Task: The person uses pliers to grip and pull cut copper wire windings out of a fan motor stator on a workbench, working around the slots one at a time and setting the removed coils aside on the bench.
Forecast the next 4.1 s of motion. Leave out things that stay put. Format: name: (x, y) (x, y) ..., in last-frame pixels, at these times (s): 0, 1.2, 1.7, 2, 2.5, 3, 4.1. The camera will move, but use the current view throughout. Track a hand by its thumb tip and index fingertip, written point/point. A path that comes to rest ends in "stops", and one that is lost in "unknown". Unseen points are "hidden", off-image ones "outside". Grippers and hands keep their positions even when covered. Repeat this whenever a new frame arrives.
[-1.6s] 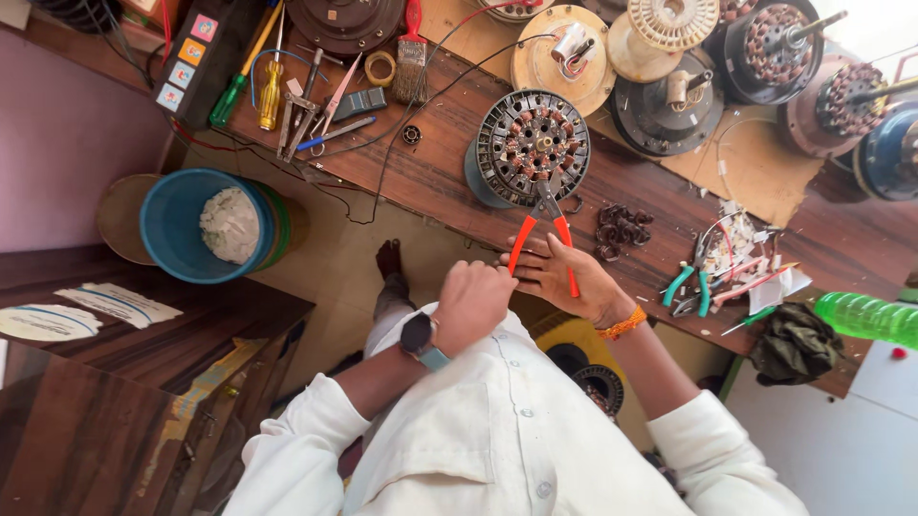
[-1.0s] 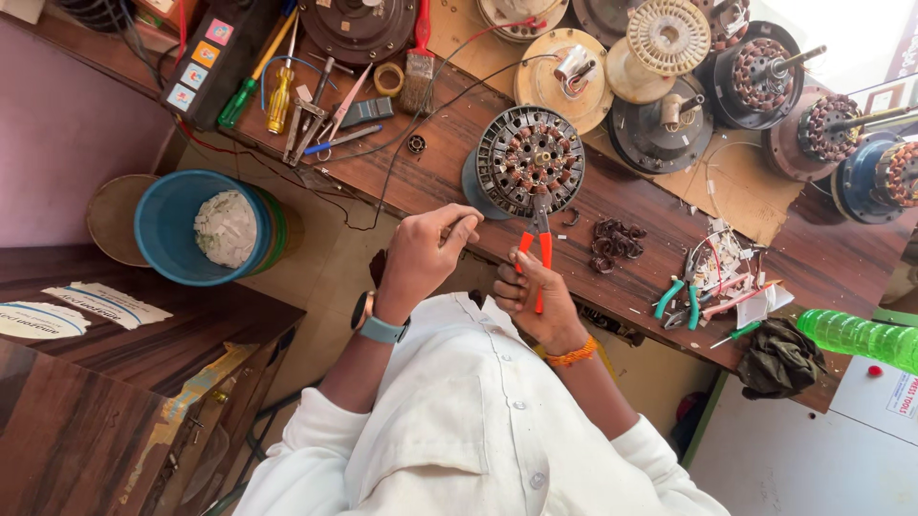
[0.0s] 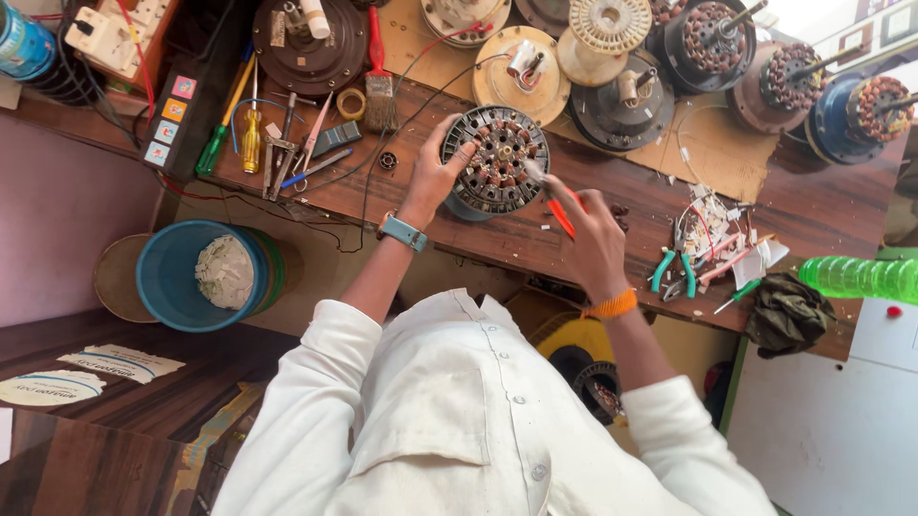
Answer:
orange-handled cutting pliers: (552, 202) (554, 219) (528, 216) (532, 208) (525, 223) stops
left hand: (472, 145)/(461, 117) (515, 218)/(503, 250) (484, 103)/(482, 109) (488, 123)/(490, 89) (499, 106)/(503, 95) (494, 285)/(485, 292) (462, 253)/(462, 242)
right hand: (577, 223)/(566, 180) (578, 247)/(573, 217) (551, 235)/(542, 216) (540, 235)/(543, 218) (547, 228)/(535, 219) (543, 245)/(539, 218) (527, 232)/(525, 221)

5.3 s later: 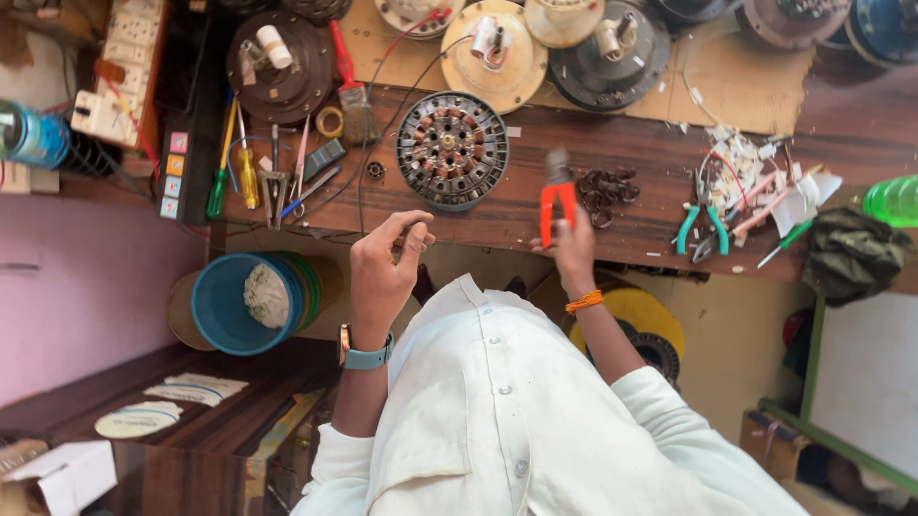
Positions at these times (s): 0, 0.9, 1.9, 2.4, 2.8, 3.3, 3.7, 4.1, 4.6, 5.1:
orange-handled cutting pliers: (558, 198) (561, 166) stops
fan motor stator with shaft: (449, 143) (458, 145) (440, 130) (453, 146) (471, 157) (512, 149) (512, 150) (507, 146) (569, 204) (565, 217)
cut copper wire coil: hidden (569, 190) (603, 222) stops
left hand: (423, 225)/(427, 215) (485, 180)/(456, 90) (466, 182)/(406, 65) (398, 140)/(401, 121) (431, 156)/(432, 115) (502, 155)/(505, 129) (484, 124)/(489, 117) (473, 112)/(475, 106) (535, 170)/(540, 158) (548, 185)/(549, 169)
right hand: (565, 222)/(569, 199) (559, 190)/(563, 176) (512, 139)/(492, 146) (468, 141)/(467, 131) (635, 199)/(639, 190) (700, 225)/(719, 208) (707, 217)/(718, 202) (694, 198)/(701, 183) (636, 207)/(588, 147) (632, 203)/(572, 170)

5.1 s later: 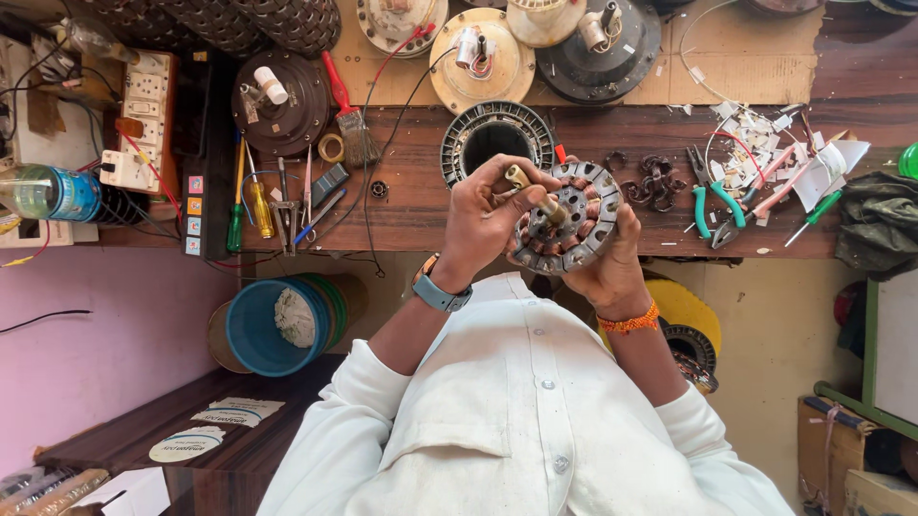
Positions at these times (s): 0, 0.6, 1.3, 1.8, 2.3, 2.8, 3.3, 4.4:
fan motor stator with shaft: (564, 218) (499, 158) (497, 160) (508, 163) (503, 160) (511, 162) (517, 168) (518, 165)
teal-handled nose pliers: (710, 198) (699, 191) (604, 214) (585, 212) (573, 215) (557, 219) (571, 215) (670, 228)
left hand: (541, 188)/(541, 172) (500, 147)/(496, 122) (464, 93)/(468, 87) (521, 152)/(527, 138) (492, 92)/(503, 82) (512, 106)/(522, 109) (522, 110)/(529, 87) (513, 108)/(512, 86)
right hand: (630, 197)/(568, 169) (690, 212)/(721, 183) (633, 219)/(629, 192) (596, 224)/(590, 196) (581, 223)/(575, 196) (567, 229)/(561, 200) (573, 237)/(566, 222) (685, 214)/(686, 209)

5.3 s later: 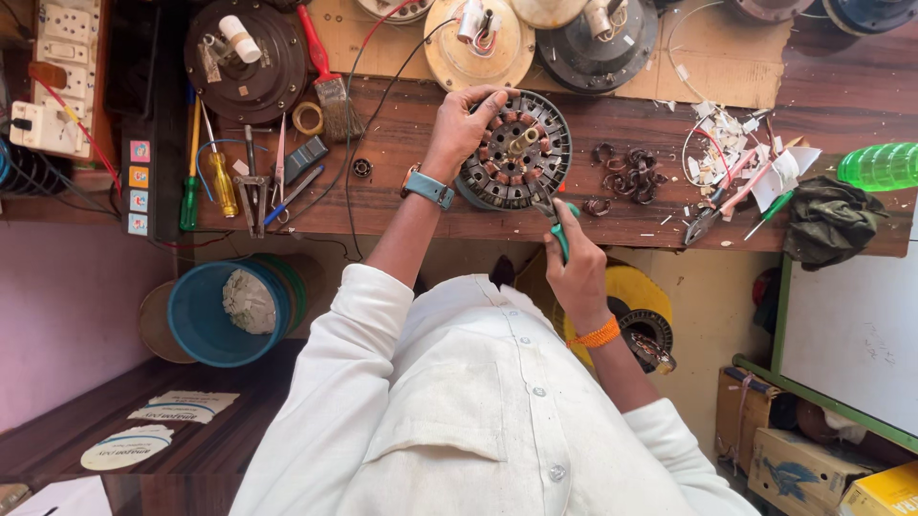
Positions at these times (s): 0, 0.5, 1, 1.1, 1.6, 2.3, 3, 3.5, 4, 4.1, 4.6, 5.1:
fan motor stator with shaft: (516, 149) (521, 151) (523, 149) (519, 146) (521, 144) (520, 145) (513, 140) (514, 137) (517, 138) (517, 138) (519, 142) (509, 127)
teal-handled nose pliers: (558, 222) (551, 201) (598, 220) (615, 219) (609, 217) (571, 216) (587, 215) (618, 214) (559, 207) (559, 209) (548, 217) (537, 200)
left hand: (504, 95)/(514, 95) (510, 98)/(520, 95) (505, 94)/(512, 89) (496, 95)/(499, 87) (490, 98)/(499, 91) (495, 101)/(505, 91) (481, 96)/(484, 82) (477, 95)/(485, 88) (488, 96)/(496, 85) (490, 96)/(498, 85) (491, 94)/(500, 85) (476, 85)/(484, 74)
right hand: (551, 232)/(558, 195) (563, 247)/(558, 190) (581, 217)/(593, 204) (604, 214)/(616, 203) (614, 230)/(626, 205) (559, 223)/(573, 185) (572, 205)/(581, 205) (623, 222)/(634, 204) (558, 211)/(562, 186) (554, 211)/(566, 185) (537, 223)/(547, 214) (532, 209)/(543, 201)

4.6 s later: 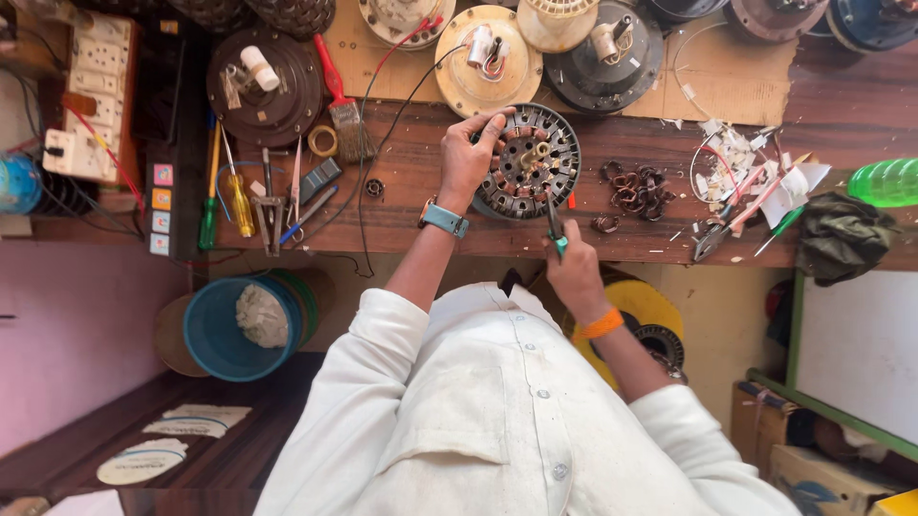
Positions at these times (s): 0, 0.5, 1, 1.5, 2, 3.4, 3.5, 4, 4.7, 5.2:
teal-handled nose pliers: (556, 234) (546, 217) (561, 244) (608, 235) (584, 232) (556, 227) (557, 229) (639, 226) (560, 235) (563, 236)
left hand: (500, 115)/(508, 106) (485, 106)/(493, 96) (490, 117)/(484, 99) (480, 123)/(459, 106) (489, 114)/(495, 102) (504, 117)/(513, 107) (501, 115)/(507, 104) (474, 129)/(474, 115) (485, 129)/(498, 113) (492, 127)/(500, 112)
right hand: (546, 240)/(555, 231) (541, 226)/(551, 218) (549, 240)/(544, 246) (594, 227)/(603, 230) (598, 242)/(607, 217) (547, 224)/(552, 215) (549, 223)/(554, 217) (650, 209)/(666, 201) (563, 250)/(567, 224) (549, 243)/(569, 209)

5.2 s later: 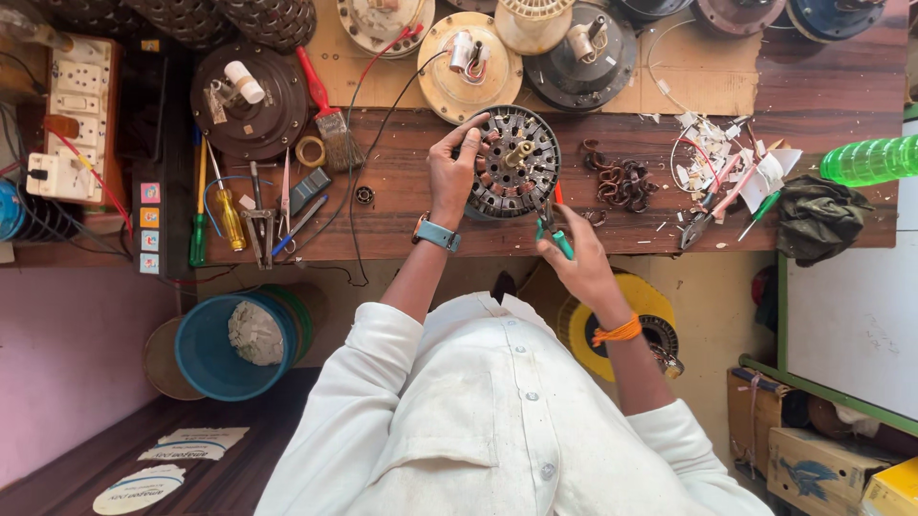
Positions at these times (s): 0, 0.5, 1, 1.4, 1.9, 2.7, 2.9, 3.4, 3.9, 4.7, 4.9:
fan motor stator with shaft: (512, 161) (515, 159) (495, 160) (502, 161) (501, 155) (508, 151) (504, 150) (476, 151) (486, 154) (495, 153) (495, 154)
teal-handled nose pliers: (552, 232) (541, 223) (616, 225) (561, 230) (551, 225) (556, 210) (544, 210) (617, 216) (559, 224) (547, 221) (542, 217)
left hand: (476, 130)/(483, 115) (479, 127)/(489, 113) (454, 130)/(453, 120) (463, 134)/(461, 117) (465, 133)/(438, 96) (470, 128)/(434, 100) (467, 126)/(434, 99) (436, 133)/(423, 115) (445, 129)/(441, 105) (457, 129)/(458, 111) (459, 129)/(461, 110)
right hand: (540, 240)/(557, 205) (532, 221)/(540, 214) (617, 217)/(633, 211) (578, 243)/(580, 219) (549, 229)/(551, 199) (551, 226)/(566, 209) (529, 212)/(538, 197) (610, 203)/(624, 210) (573, 232)/(575, 206) (534, 229)/(545, 200) (538, 228)/(544, 220)

